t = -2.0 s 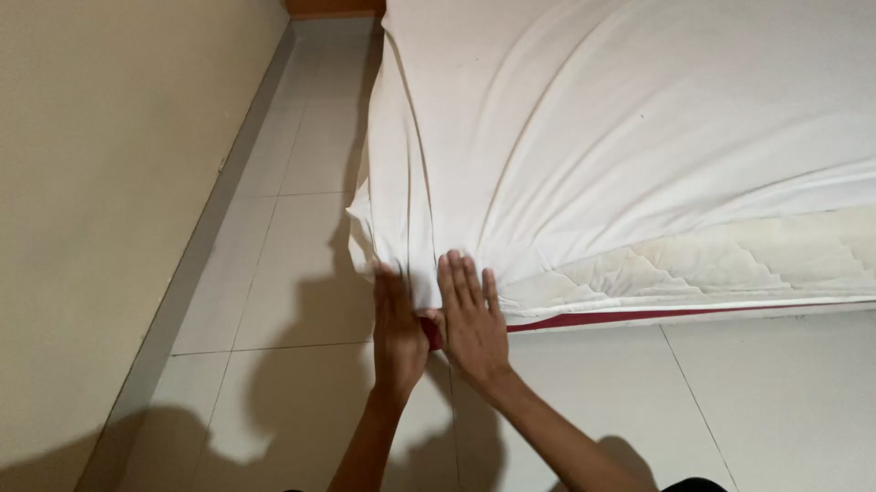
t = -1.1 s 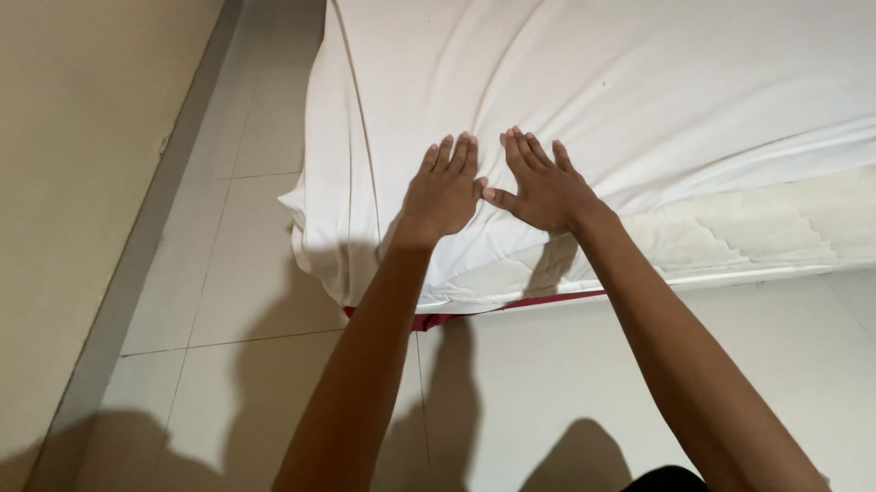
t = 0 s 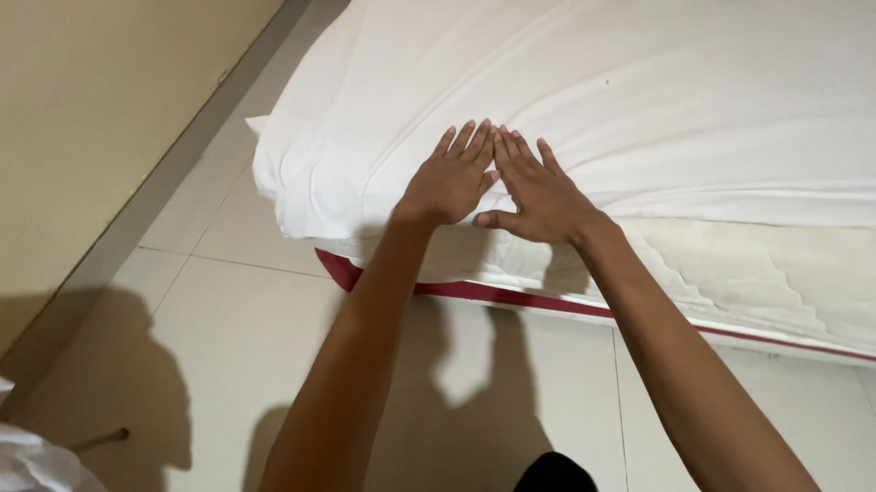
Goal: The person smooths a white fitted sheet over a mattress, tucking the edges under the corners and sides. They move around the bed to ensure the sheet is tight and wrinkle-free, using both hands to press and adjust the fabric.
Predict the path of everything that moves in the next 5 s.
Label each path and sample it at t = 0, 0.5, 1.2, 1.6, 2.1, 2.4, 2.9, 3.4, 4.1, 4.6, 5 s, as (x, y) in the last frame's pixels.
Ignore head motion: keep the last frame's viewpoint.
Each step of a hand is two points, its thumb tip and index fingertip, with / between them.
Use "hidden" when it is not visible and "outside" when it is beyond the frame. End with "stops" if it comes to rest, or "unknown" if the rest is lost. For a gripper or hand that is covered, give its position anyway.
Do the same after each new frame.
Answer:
white fitted sheet: (575, 96) (580, 93) (585, 83) (586, 75) (589, 72) (592, 69) (618, 61) (632, 49) (637, 54) (606, 75) (606, 75)
left hand: (499, 174)/(493, 128) (513, 209)/(493, 136) (489, 198)/(489, 139) (495, 222)/(490, 137) (523, 179)/(503, 126) (529, 166)/(518, 115) (494, 189)/(518, 152) (494, 220)/(521, 178) (519, 205)/(510, 165) (534, 212)/(518, 171) (541, 221)/(519, 166)
right hand: (473, 222)/(497, 135) (486, 225)/(492, 137) (485, 207)/(493, 137) (491, 184)/(495, 136) (514, 168)/(506, 130) (530, 160)/(532, 102) (548, 188)/(525, 148) (539, 221)/(531, 181) (523, 203)/(545, 157) (544, 209)/(576, 149) (567, 205)/(616, 137)

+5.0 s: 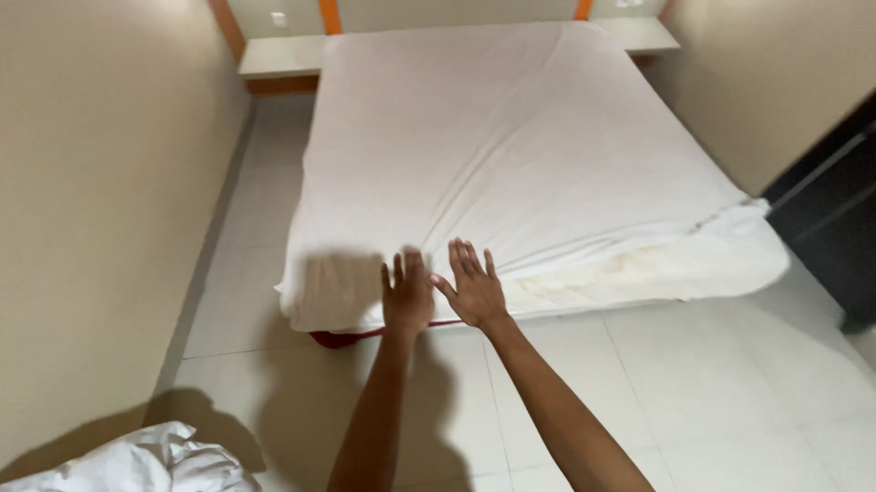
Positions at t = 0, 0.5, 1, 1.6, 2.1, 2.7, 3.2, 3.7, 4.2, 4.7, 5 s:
white fitted sheet: (486, 157) (486, 157) (486, 157) (486, 157) (486, 157) (486, 157) (486, 157) (646, 182) (667, 182) (719, 185) (725, 181)
left hand: (430, 281)/(416, 253) (471, 270)/(455, 239) (578, 257)/(560, 224) (716, 247)/(697, 215) (824, 211)/(803, 184) (840, 180)/(812, 163) (763, 196)/(739, 185) (716, 222)/(698, 205) (710, 216)/(702, 201) (718, 217)/(724, 196) (726, 217)/(729, 199)
right hand: (432, 278)/(454, 241) (475, 276)/(499, 236) (594, 256)/(617, 215) (738, 244)/(753, 208) (841, 211)/(847, 178) (866, 173)/(854, 146) (784, 181)/(773, 161) (732, 218)/(724, 189) (725, 206)/(719, 194) (747, 203)/(745, 190) (749, 208)/(746, 194)

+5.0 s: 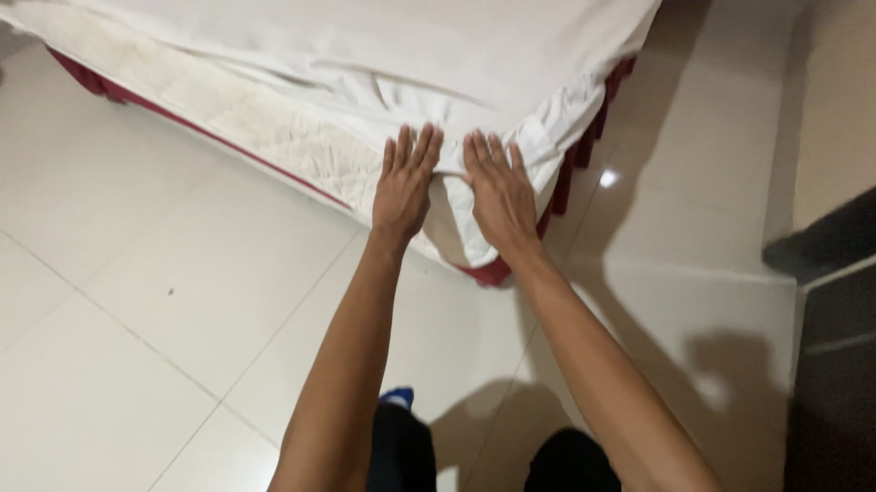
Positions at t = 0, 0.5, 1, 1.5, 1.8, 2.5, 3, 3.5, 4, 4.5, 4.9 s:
white fitted sheet: (390, 55) (385, 23) (408, 38) (406, 45) (398, 44) (395, 46) (397, 46) (393, 34) (394, 38) (381, 54) (364, 82)
left hand: (426, 173)/(436, 130) (466, 80)/(458, 50) (489, 124)/(482, 74) (473, 132)/(481, 100) (461, 129)/(466, 99) (469, 127)/(471, 81) (461, 144)/(460, 73) (444, 108)/(464, 48) (451, 123)/(448, 64) (428, 172)/(438, 127) (422, 224)/(436, 177)
right hand: (468, 175)/(468, 136) (513, 76)/(524, 40) (492, 111)/(511, 56) (485, 129)/(487, 81) (507, 135)/(491, 109) (482, 139)/(490, 69) (505, 114)/(481, 79) (490, 126)/(485, 58) (486, 128)/(469, 71) (484, 177)/(482, 135) (483, 224)/(480, 185)

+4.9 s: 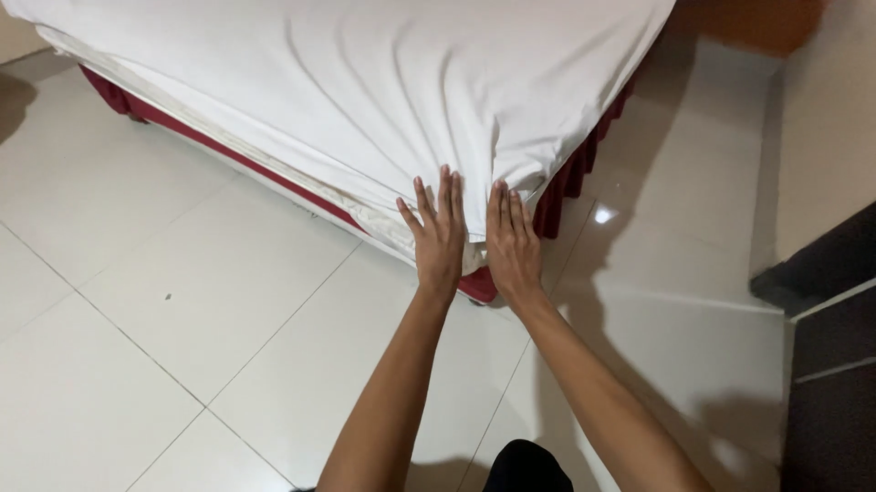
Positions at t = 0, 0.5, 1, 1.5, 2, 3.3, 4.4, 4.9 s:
white fitted sheet: (390, 82) (401, 108) (397, 105) (403, 120) (395, 136) (382, 105) (402, 108) (393, 111)
left hand: (440, 223)/(456, 175) (460, 202)/(460, 158) (461, 182)/(465, 138) (438, 226)/(439, 183) (430, 250)/(434, 211) (488, 136)/(485, 52) (570, 125)/(585, 71) (488, 113)/(532, 83)
right hand: (501, 224)/(500, 184) (532, 199)/(513, 151) (554, 184)/(534, 129) (499, 226)/(503, 188) (485, 267)/(486, 229) (484, 158)/(546, 64) (584, 132)/(590, 75) (559, 122)/(555, 77)

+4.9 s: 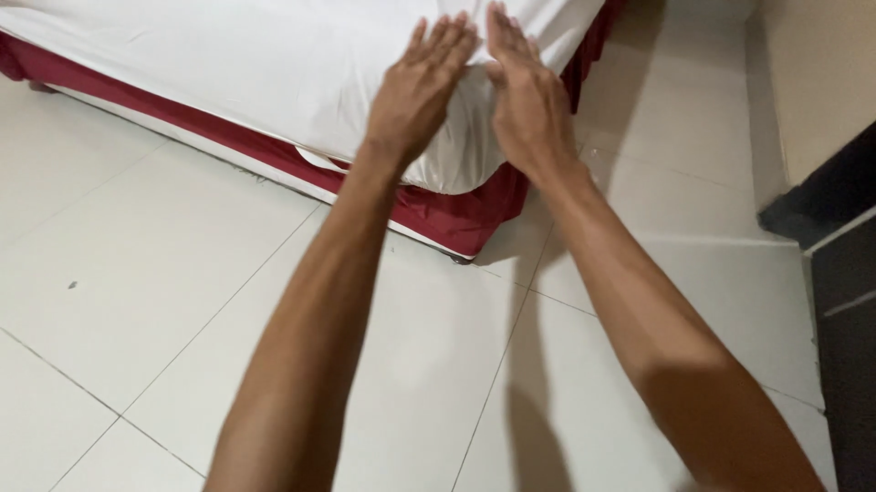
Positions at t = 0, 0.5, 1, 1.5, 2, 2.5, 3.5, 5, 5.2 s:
white fitted sheet: (322, 61) (291, 63) (307, 54) (277, 50) (208, 19) (233, 30) (241, 18) (230, 35) (246, 49)
left hand: (431, 65)/(474, 28) (411, 59)/(421, 0) (340, 55)/(356, 19) (360, 41)/outside (340, 36)/outside (364, 41)/outside (364, 10)/outside (314, 159)/(302, 51) (321, 151)/(301, 50)
right hand: (504, 66)/(494, 12) (426, 65)/outside (381, 64)/(392, 10) (369, 56)/outside (359, 34)/(360, 13) (337, 41)/outside outside/(402, 29) (294, 130)/(295, 47) (306, 153)/(310, 69)

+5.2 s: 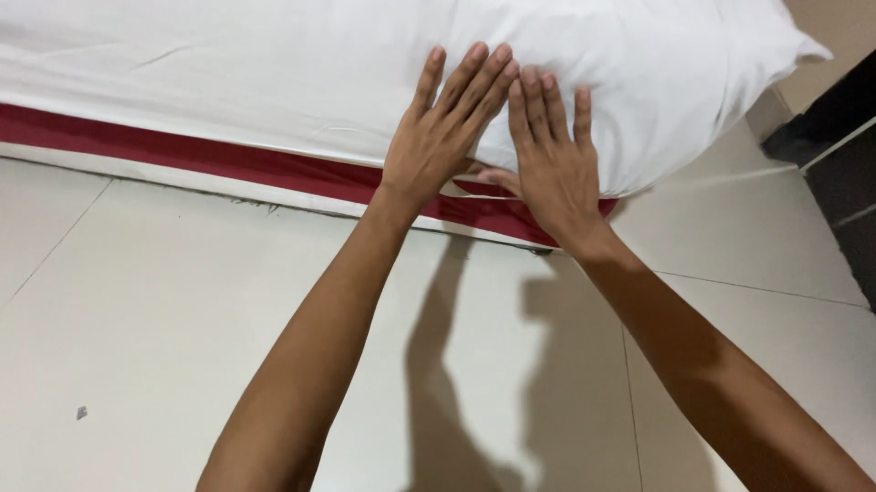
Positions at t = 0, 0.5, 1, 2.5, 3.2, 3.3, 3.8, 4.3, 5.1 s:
white fitted sheet: (397, 68) (400, 84) (396, 92) (396, 88) (396, 82) (397, 83) (403, 81) (387, 63) (385, 14)
left hand: (480, 174)/(511, 65) (462, 120)/(498, 85) (445, 158)/(494, 97) (470, 146)/(495, 113) (465, 158)/(511, 118) (462, 160)/(512, 121) (430, 144)/(479, 88) (420, 179)/(466, 115) (423, 178)/(464, 113)
right hand: (476, 183)/(518, 86) (497, 139)/(514, 84) (489, 198)/(510, 127) (501, 160)/(501, 155) (495, 180)/(527, 103) (534, 145)/(541, 80) (540, 168)/(512, 107) (516, 185)/(474, 135) (511, 191)/(474, 133)

